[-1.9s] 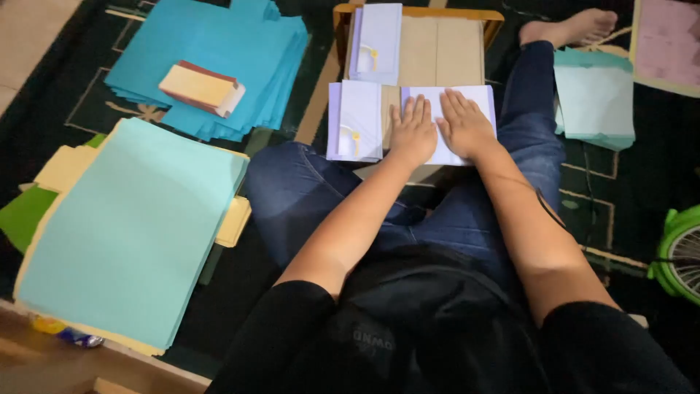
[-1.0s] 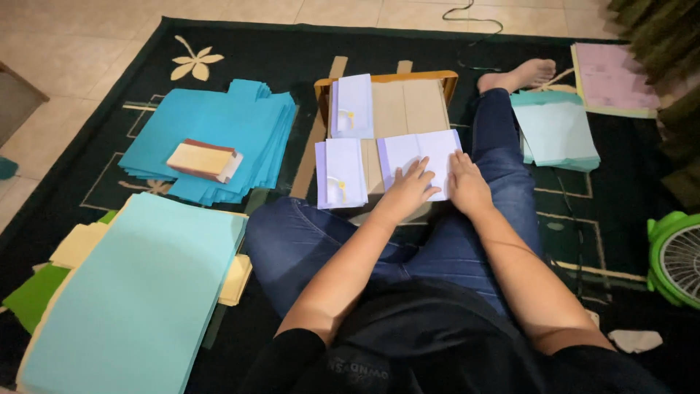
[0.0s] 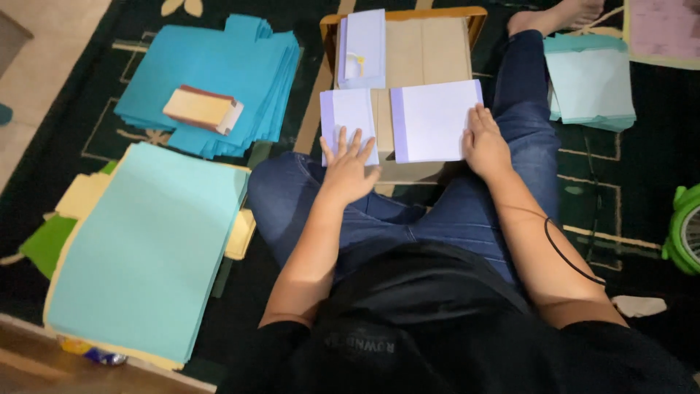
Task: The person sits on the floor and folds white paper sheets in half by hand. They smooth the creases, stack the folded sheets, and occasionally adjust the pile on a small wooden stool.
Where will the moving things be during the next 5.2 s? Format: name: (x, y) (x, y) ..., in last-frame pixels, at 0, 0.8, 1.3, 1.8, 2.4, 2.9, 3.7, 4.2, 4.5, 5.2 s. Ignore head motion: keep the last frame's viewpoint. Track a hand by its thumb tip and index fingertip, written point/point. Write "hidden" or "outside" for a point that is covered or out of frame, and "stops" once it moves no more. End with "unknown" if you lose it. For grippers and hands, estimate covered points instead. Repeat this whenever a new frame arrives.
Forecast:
white and lavender paper sheet: (437, 121) (443, 118) (422, 120) (418, 115) (410, 119) (408, 122) (409, 122) (413, 120) stops
left hand: (379, 171)/(373, 142) (451, 131)/(445, 106) (448, 96)/(444, 101) (430, 123)/(417, 84) (431, 127)/(420, 103) (424, 123)/(417, 102) (422, 123)/(415, 102) (447, 156)/(449, 133) (447, 165)/(451, 141) (431, 148)/(443, 118)
right hand: (467, 131)/(472, 109) (490, 121)/(492, 110) (465, 118)/(452, 113) (455, 131)/(451, 119) (443, 139)/(435, 133) (435, 114)/(426, 91) (443, 135)/(432, 111) (462, 131)/(471, 108) stops

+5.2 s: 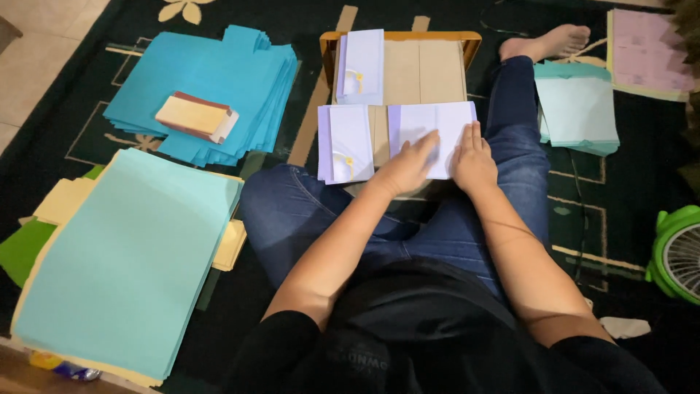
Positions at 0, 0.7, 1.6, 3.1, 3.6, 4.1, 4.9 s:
white and lavender paper sheet: (416, 138) (351, 138) (351, 147) stops
white and lavender paper sheet: (455, 131) (455, 131) (443, 140) (409, 141) stops
left hand: (428, 165)/(441, 136) (378, 191)/(377, 155) (438, 152)/(440, 137) (425, 148)/(420, 127) (422, 145)/(415, 125) (418, 149)/(414, 125) (441, 162)/(423, 134)
right hand: (459, 149)/(469, 127) (461, 148)/(471, 128) (488, 125)/(473, 130) (431, 140)/(425, 120) (437, 150)/(427, 125) (433, 156)/(427, 129) (452, 138)/(468, 119)

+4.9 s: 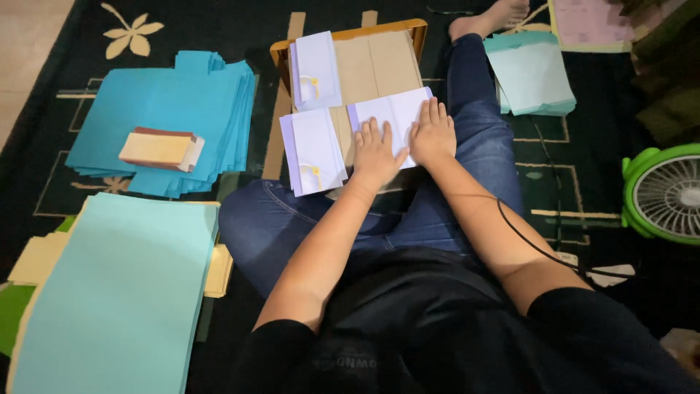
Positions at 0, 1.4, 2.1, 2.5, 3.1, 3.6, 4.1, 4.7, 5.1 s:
white and lavender paper sheet: (373, 134) (312, 149) stops
white and lavender paper sheet: (410, 118) (410, 118) (398, 125) (386, 132) (380, 133) (371, 135) stops
left hand: (407, 148)/(386, 124) (379, 147)/(372, 126) (405, 139)/(396, 119) (392, 129)/(397, 114) (387, 138)/(360, 102) (378, 136)/(377, 115) (380, 131)/(374, 113) stops
right hand: (415, 123)/(426, 102) (418, 124)/(427, 103) (435, 104)/(427, 109) (419, 110)/(406, 115) (403, 142)/(394, 129) (403, 142)/(392, 128) (400, 142)/(391, 120) (388, 130)/(386, 107) (412, 132)/(419, 109)

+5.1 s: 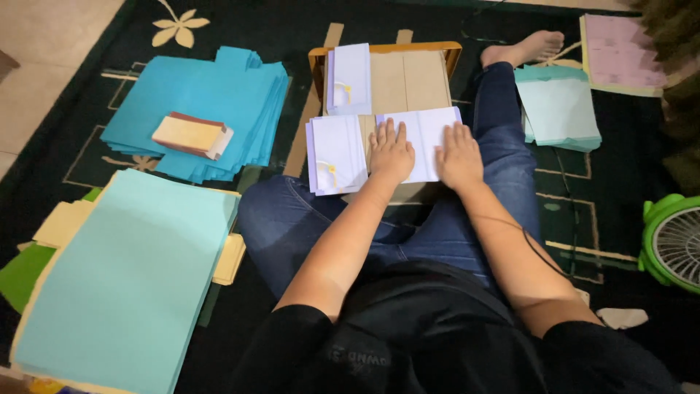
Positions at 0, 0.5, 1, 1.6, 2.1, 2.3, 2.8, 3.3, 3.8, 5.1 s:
white and lavender paper sheet: (399, 144) (400, 140) (401, 141) (341, 146) stops
white and lavender paper sheet: (436, 136) (436, 136) (436, 136) (436, 136) (436, 136) (434, 133) (432, 137) (412, 139) (403, 140) (402, 140)
left hand: (409, 142)/(402, 125) (433, 183)/(434, 162) (403, 162)/(419, 137) (359, 193)/(360, 157) (436, 158)/(431, 135) (432, 153)/(423, 130) (424, 127)/(419, 127) (414, 145)/(413, 136) (413, 151)/(411, 131) (434, 186)/(432, 171)
right hand: (438, 148)/(448, 127) (452, 142)/(462, 124) (452, 143)/(461, 125) (453, 142)/(462, 124) (450, 144)/(468, 131) (462, 136)/(462, 135) (443, 137)/(428, 136) (448, 144)/(444, 130) (431, 158)/(419, 141) (460, 154)/(464, 133)

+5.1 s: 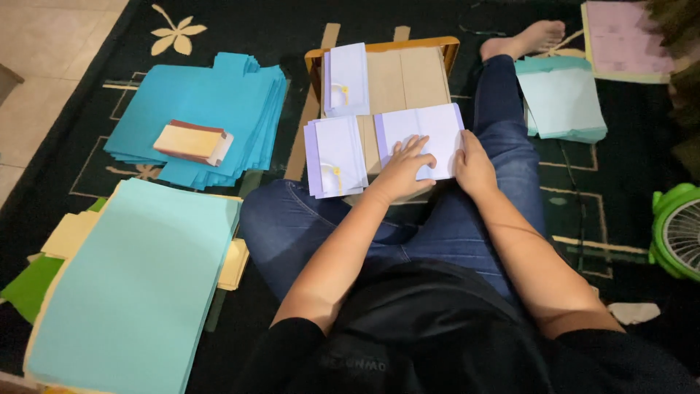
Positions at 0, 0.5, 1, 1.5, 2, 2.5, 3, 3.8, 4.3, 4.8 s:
white and lavender paper sheet: (398, 140) (397, 142) (338, 136) (339, 152) stops
white and lavender paper sheet: (440, 136) (440, 136) (440, 136) (440, 136) (415, 139) (403, 140) (393, 147) (392, 144) (398, 141) (384, 135)
left hand: (434, 184)/(431, 169) (421, 177)/(437, 162) (347, 172)/(359, 151) (427, 161)/(429, 144) (434, 135)/(427, 131) (412, 131)/(406, 126) (389, 139)/(377, 111) (399, 152)/(401, 135) (437, 185)/(436, 167) (379, 162)/(392, 141)
right hand: (459, 151)/(463, 129) (459, 138)/(461, 130) (465, 137)/(458, 131) (458, 140)/(468, 129) (456, 142)/(442, 137) (455, 146)/(452, 127) (421, 170)/(417, 158) (414, 155)/(413, 134) (462, 153)/(469, 134) (462, 152)/(469, 135)

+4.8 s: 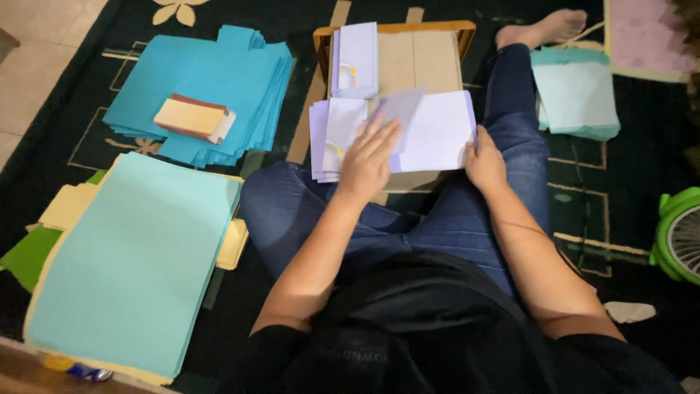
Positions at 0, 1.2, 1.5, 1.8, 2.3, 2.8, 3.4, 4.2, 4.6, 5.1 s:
white and lavender paper sheet: (394, 123) (347, 139) (347, 139) (347, 139) (347, 139) (347, 139) (347, 139) (347, 139) (347, 139) hidden
white and lavender paper sheet: (437, 131) (437, 132) (439, 129) (435, 129) (422, 129) (406, 131) (407, 133) (412, 124) (379, 114) (346, 139)
left hand: (386, 150)/(402, 129) (446, 114)/(442, 110) (447, 126)/(441, 111) (445, 116)/(439, 109) (421, 130)/(406, 95) (426, 139)/(420, 117) (422, 138)/(415, 116) (404, 135)/(395, 105) (369, 126)/(350, 97) (340, 142)/(325, 135)
right hand: (470, 144)/(479, 127) (463, 136)/(455, 127) (458, 140)/(448, 131) (457, 141)/(445, 134) (459, 148)/(456, 129) (436, 154)/(429, 134) (439, 161)/(429, 135) (431, 157)/(428, 146) (405, 140)/(412, 108) (363, 154)/(366, 138)

